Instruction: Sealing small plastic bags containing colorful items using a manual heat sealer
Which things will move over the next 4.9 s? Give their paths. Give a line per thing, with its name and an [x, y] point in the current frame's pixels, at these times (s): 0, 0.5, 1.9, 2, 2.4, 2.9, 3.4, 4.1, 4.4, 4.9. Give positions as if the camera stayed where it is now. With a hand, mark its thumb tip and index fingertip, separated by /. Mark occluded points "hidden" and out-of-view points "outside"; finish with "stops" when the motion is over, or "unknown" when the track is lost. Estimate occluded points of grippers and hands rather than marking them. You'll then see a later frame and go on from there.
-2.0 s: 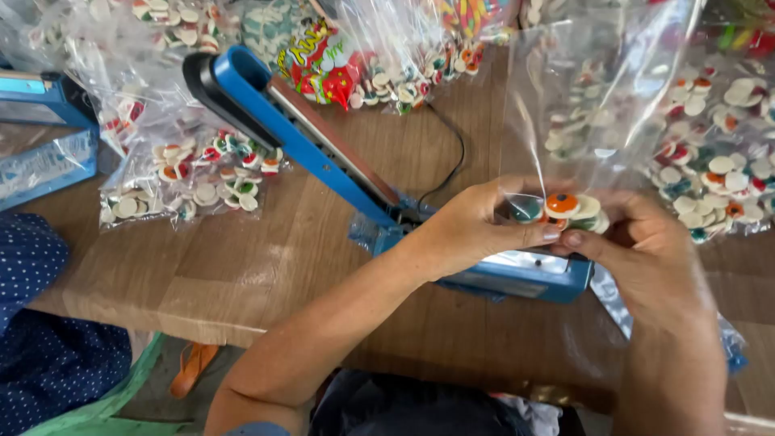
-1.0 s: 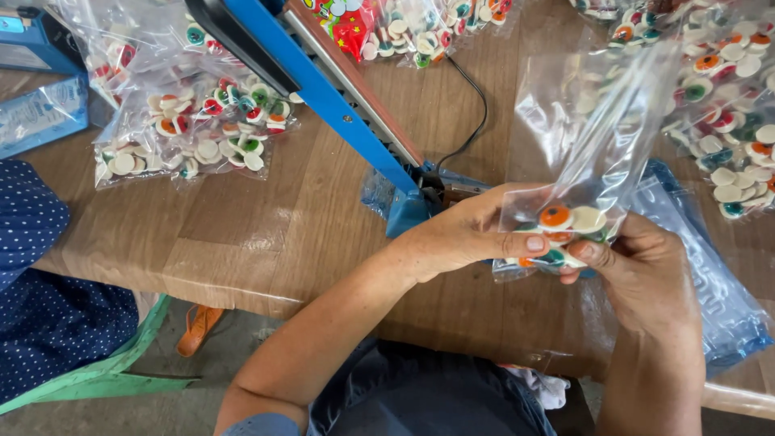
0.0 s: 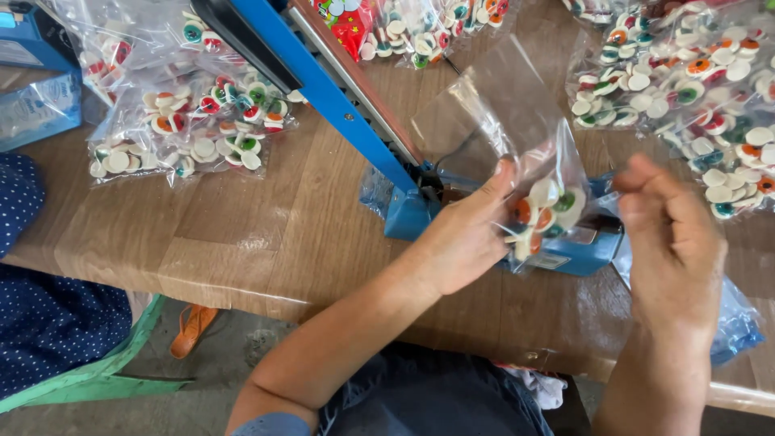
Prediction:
small clear bag of eyeball candies: [523, 176] [511, 197] [546, 234] [543, 225] [511, 230] [503, 236] [476, 230] [476, 230] [472, 232] [486, 191]
left hand: [505, 166]/[554, 170] [556, 229]/[596, 243] [516, 280]/[549, 262] [508, 296]/[534, 266] [505, 257]/[522, 257] [500, 254]/[519, 255] [499, 249]/[518, 242] [499, 250]/[514, 255] [493, 244]/[513, 249] [497, 256]/[512, 254]
right hand: [629, 199]/[638, 161] [564, 213]/[583, 156] [590, 194]/[609, 109] [585, 179]/[605, 102] [544, 154]/[530, 115] [491, 208]/[469, 172] [472, 231]/[459, 169] [472, 231]/[458, 171] [490, 250]/[457, 205] [485, 284]/[461, 217]

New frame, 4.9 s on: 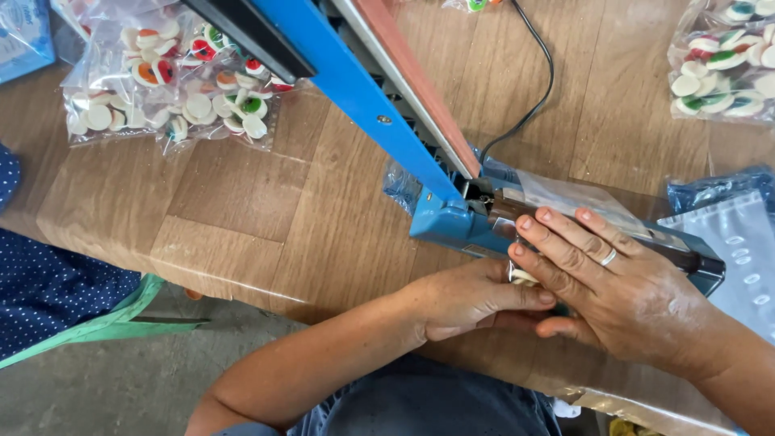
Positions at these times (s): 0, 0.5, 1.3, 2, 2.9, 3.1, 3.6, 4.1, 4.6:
small clear bag of eyeball candies: [551, 212] [555, 213] [598, 216] [561, 272] [562, 265] [562, 264] [563, 270] [560, 279] [559, 286]
blue manual heat sealer: [454, 200] [454, 200] [454, 200] [454, 200] [454, 200] [454, 200] [489, 200] [562, 212] [560, 223]
left hand: [551, 296]/[569, 293] [545, 295]/[557, 292] [544, 304]/[571, 290] [549, 298]/[570, 293] [548, 279]/[572, 289] [546, 279]/[571, 290] [543, 284]/[569, 294] stops
right hand: [531, 331]/[515, 248] [533, 322]/[515, 258] [519, 339]/[502, 276] [556, 245]/[533, 182] [584, 206]/[552, 144] [555, 153]/[541, 28] [644, 17]/[511, 7] [723, 219]/[708, 165] [664, 246]/[656, 204]

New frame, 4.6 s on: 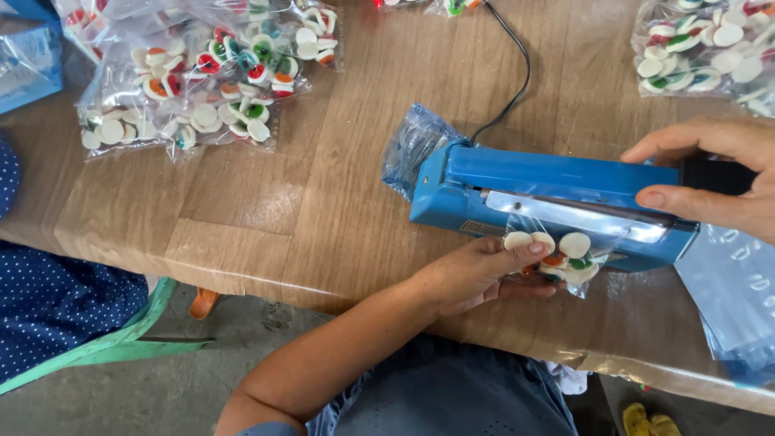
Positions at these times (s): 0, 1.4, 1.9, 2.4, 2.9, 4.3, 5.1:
small clear bag of eyeball candies: [555, 245] [557, 241] [551, 242] [553, 239] [555, 239] [555, 238] [530, 218]
blue manual heat sealer: [551, 194] [556, 197] [552, 200] [551, 202] [553, 203] hidden [451, 177]
right hand: [645, 195]/[634, 160] [636, 205]/[622, 163] [626, 209]/[611, 174] stops

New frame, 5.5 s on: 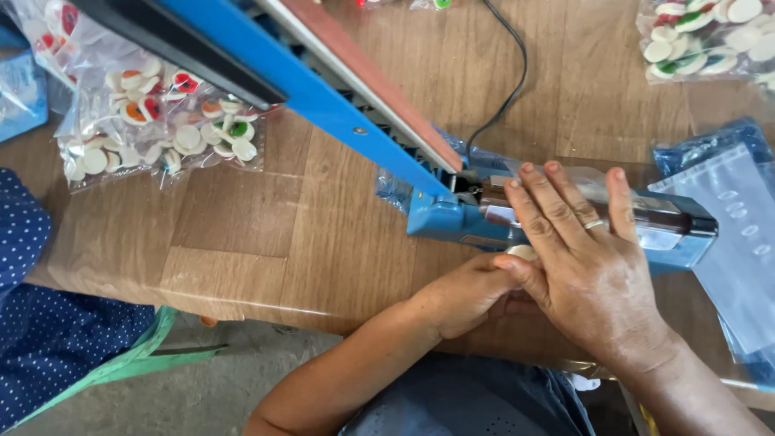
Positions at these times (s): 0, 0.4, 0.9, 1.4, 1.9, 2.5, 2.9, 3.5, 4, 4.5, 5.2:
small clear bag of eyeball candies: [523, 236] [563, 244] [565, 243] [579, 226] [575, 231] [580, 225] [581, 225] outside hidden hidden hidden
small clear bag of eyeball candies: hidden hidden hidden hidden hidden hidden outside outside outside outside [675, 41]
left hand: [539, 266]/[565, 267] [544, 265]/[570, 275] [545, 266]/[570, 273] [551, 284]/[573, 275] [552, 287]/[573, 281] [552, 288]/[576, 286] [549, 296]/[578, 290] [559, 289]/[586, 262] [555, 289]/[587, 275] [554, 277]/[595, 273] [632, 307]/[629, 203]
right hand: [495, 256]/[514, 179] [613, 258]/[639, 199] [615, 168]/[673, 221] [645, 182]/[629, 142] [641, 153]/[620, 152] [655, 143]/[636, 153] [690, 139]/[657, 163] outside outside outside outside

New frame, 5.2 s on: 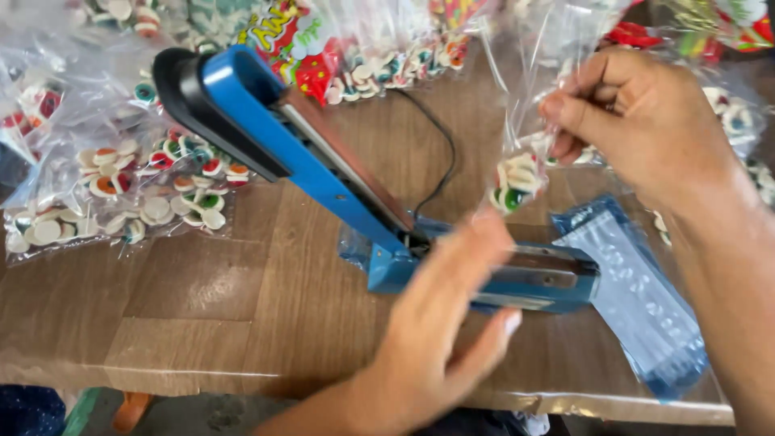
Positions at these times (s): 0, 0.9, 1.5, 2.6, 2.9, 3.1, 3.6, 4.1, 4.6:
small clear bag of eyeball candies: [527, 139] [584, 125] [550, 125] [592, 133] [588, 144] [602, 143] [609, 151] [555, 177] [507, 196]
left hand: [519, 312]/[502, 237] [572, 154]/[580, 113] [539, 179]/[533, 148] [556, 211]/[555, 177] [562, 221]/[559, 193] [577, 230]/[566, 189] [579, 226]/[573, 199] [580, 204]/[583, 180] [594, 252]/[576, 185]
right hand: [541, 105]/[559, 105] [567, 185]/[598, 127] [577, 165]/[574, 124] [650, 130]/[631, 137] [648, 134]/[632, 146] [670, 130]/[650, 136] [694, 135]/[666, 147] [638, 139]/[623, 127] [603, 186]/[589, 124]

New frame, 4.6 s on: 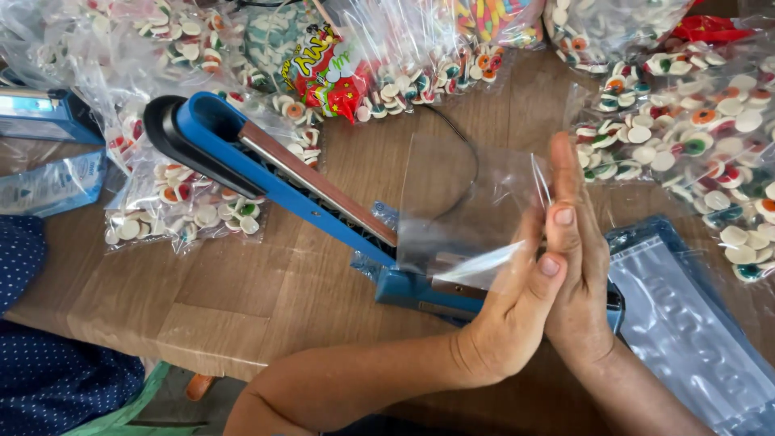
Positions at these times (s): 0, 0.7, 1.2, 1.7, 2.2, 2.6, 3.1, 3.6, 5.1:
small clear bag of eyeball candies: [490, 218] [478, 224] [571, 245] [501, 305] [480, 315] [489, 307] [492, 303] [492, 315] [488, 318]
blue manual heat sealer: [390, 258] [390, 258] [390, 258] [390, 258] [390, 258] [390, 258] [376, 263] [507, 267] [493, 278]
left hand: [570, 283]/[566, 210] [559, 303]/[561, 250] [568, 258]/[619, 245] [495, 343]/[509, 338] [490, 339]/[504, 333] [486, 342]/[504, 336] [488, 339]/[503, 338] [488, 342]/[506, 338] [481, 343]/[497, 329]
right hand: [565, 215]/[567, 147] [553, 221]/[552, 154] [614, 165]/[611, 102] [531, 233]/[558, 160] [476, 295]/[461, 246] [465, 255]/[452, 204] [371, 178]/[347, 169] [650, 274]/[617, 252] [530, 291]/[531, 265]

